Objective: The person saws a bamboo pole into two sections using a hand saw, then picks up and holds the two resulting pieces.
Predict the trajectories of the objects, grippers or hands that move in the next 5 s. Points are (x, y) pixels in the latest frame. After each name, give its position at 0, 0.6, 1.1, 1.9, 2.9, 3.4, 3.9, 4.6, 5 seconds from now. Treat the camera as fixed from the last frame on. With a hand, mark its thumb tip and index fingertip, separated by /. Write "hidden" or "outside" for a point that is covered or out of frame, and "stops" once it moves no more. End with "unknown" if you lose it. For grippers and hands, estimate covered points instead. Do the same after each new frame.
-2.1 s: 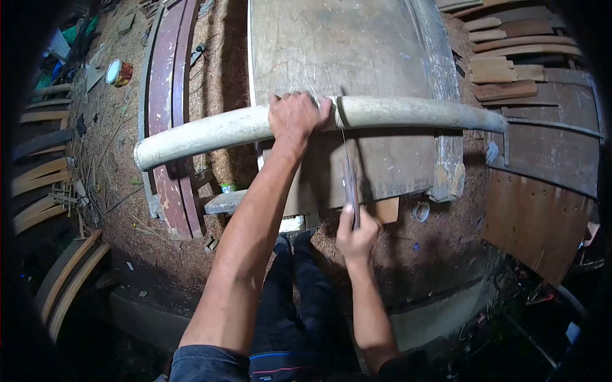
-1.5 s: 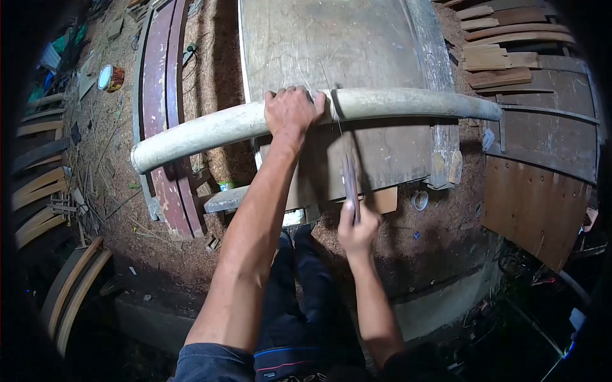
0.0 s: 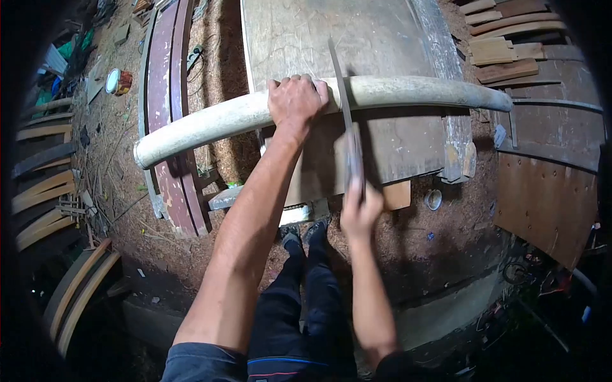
wooden-handled hand saw: (349, 129) (361, 138) (354, 146) (349, 132) (354, 138) (347, 119) (386, 146) (358, 128) (351, 133)
right hand: (356, 178)/(347, 189) (362, 199)/(357, 212) (359, 200)/(354, 218) (350, 185)/(345, 191) (356, 188)/(349, 193) (350, 170)/(342, 177) (383, 226)/(371, 244) (358, 189)/(363, 194) (353, 196)/(355, 190)

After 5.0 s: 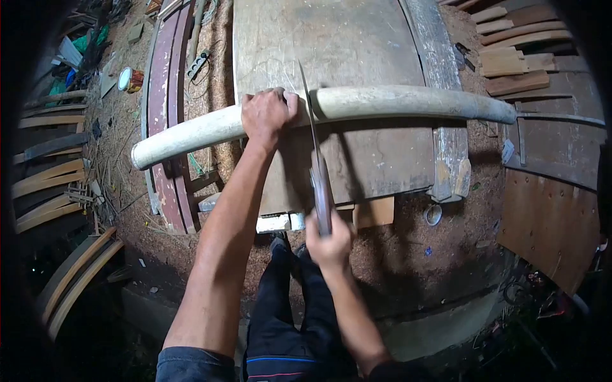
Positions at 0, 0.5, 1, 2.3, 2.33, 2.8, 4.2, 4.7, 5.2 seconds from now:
pale bamboo pole: (312, 105) (311, 106) (308, 106) (305, 100) (306, 100) (305, 103) (302, 101) (304, 94) (302, 95)
wooden-handled hand saw: (317, 149) (311, 121) (322, 167) (323, 175) (323, 172) (306, 104) (309, 106) (318, 160) (308, 97)
left hand: (291, 94)/(280, 99) (290, 95)/(280, 99) (292, 97)/(282, 100) (287, 79)/(273, 91) (288, 81)/(273, 93) (289, 87)/(276, 100) (287, 84)/(274, 95) (286, 78)/(276, 87) (285, 77)/(273, 84)
right hand: (314, 212)/(317, 206) (306, 185)/(311, 190) (314, 226)/(317, 224) (317, 229)/(317, 232) (318, 219)/(319, 224) (307, 153)/(312, 168) (310, 165)/(311, 171) (313, 204)/(312, 206) (310, 153)/(309, 164)

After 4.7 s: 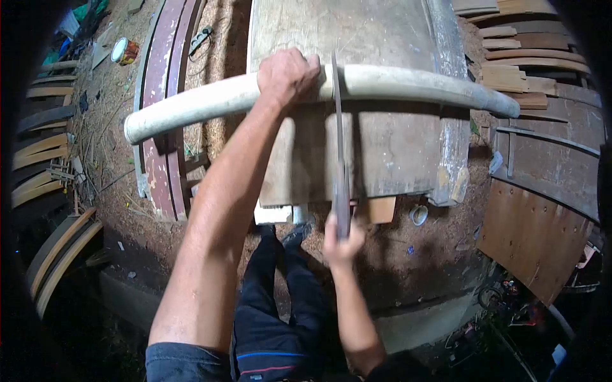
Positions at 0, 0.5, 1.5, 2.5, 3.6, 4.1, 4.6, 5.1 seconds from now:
pale bamboo pole: (327, 82) (325, 83) (336, 81) (329, 99) stops
wooden-handled hand saw: (340, 153) (339, 87) (388, 182) (373, 171) (344, 158) (344, 130) (338, 140) (337, 104)
left hand: (312, 63)/(296, 71) (311, 61)/(293, 67) (329, 107)/(315, 74) (308, 118)/(310, 84) (312, 123)/(307, 84) (306, 121)/(305, 85) (307, 119)/(306, 82) (303, 110)/(305, 84)
right hand: (332, 199)/(330, 201) (333, 145)/(330, 157) (371, 243)/(366, 250) (356, 247)/(349, 251) (347, 222)/(333, 242) (351, 175)/(335, 201) (339, 203)/(328, 226) (335, 170)/(327, 196)

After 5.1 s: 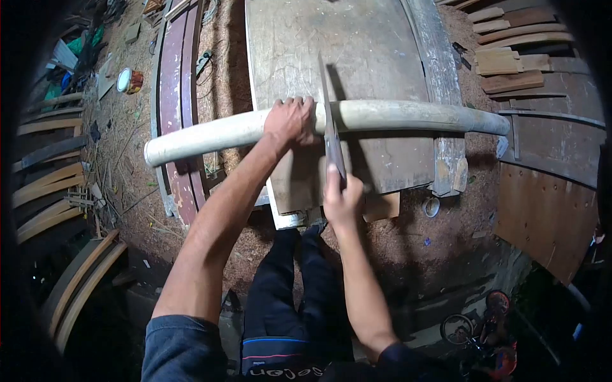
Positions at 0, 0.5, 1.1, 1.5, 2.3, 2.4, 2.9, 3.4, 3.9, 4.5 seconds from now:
wooden-handled hand saw: (330, 124) (337, 172) (341, 101) (388, 146) (339, 143) (337, 133) (340, 176) (331, 125) (406, 102) (369, 151)
left hand: (304, 128)/(303, 105) (311, 135)/(303, 105) (307, 136)/(305, 103) (306, 133)/(307, 106) (309, 138)/(306, 109) (308, 139)/(307, 109) (306, 138)/(304, 110) (304, 121)/(306, 105) (317, 137)/(305, 106) (321, 136)/(309, 107)
right hand: (334, 179)/(330, 200) (339, 221)/(330, 230) (361, 117)/(349, 141) (381, 196)/(368, 206) (349, 184)/(340, 206) (350, 170)/(341, 194) (344, 226)/(334, 232) (335, 168)/(332, 172) (399, 157)/(377, 175) (365, 205)/(353, 219)

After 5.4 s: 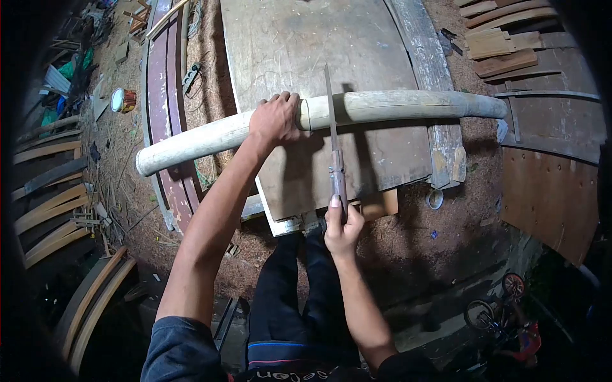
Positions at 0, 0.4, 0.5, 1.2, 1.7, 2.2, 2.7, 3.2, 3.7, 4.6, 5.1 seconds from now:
wooden-handled hand saw: (335, 145) (337, 136) (336, 134) (316, 134) (323, 100) (315, 151) (311, 138) (324, 158) (315, 162) (305, 126) (314, 138)
left hand: (307, 135)/(293, 103) (288, 141)/(269, 106) (283, 145)/(264, 112) (294, 143)/(280, 106) (288, 141)/(279, 108) (289, 138)/(278, 108) (288, 136)/(279, 107) (290, 134)/(277, 109) (293, 138)/(278, 107) (286, 135)/(277, 109) (295, 133)/(277, 107)
right hand: (333, 200)/(329, 214) (336, 186)/(333, 202) (334, 185)/(333, 203) (321, 182)/(322, 202) (322, 151)/(324, 174) (317, 203)/(319, 218) (312, 186)/(315, 198) (330, 208)/(330, 222) (315, 215)/(316, 225) (307, 174)/(310, 188) (318, 191)/(318, 207)

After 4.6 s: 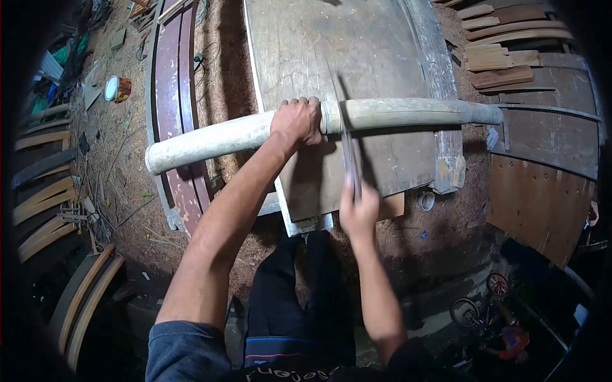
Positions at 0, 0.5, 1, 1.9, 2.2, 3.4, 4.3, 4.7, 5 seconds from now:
pale bamboo pole: (332, 117) (333, 116) (335, 117) (335, 118) (335, 119) (347, 127) (342, 126) stops
wooden-handled hand saw: (344, 134) (351, 145) (352, 141) (346, 110) (350, 112) (380, 169) (355, 138) (354, 130) (353, 128)
left hand: (314, 138)/(306, 112) (321, 137)/(305, 109) (321, 141)/(308, 110) (322, 140)/(307, 110) (321, 143)/(309, 103) (328, 116)/(311, 112) stops
right hand: (347, 180)/(344, 192) (354, 196)/(350, 210) (363, 183)/(353, 199) (353, 145)/(347, 158) (354, 158)/(350, 178) (374, 222)/(369, 235) (359, 179)/(352, 196) (358, 174)/(353, 189) (356, 158)/(354, 180)

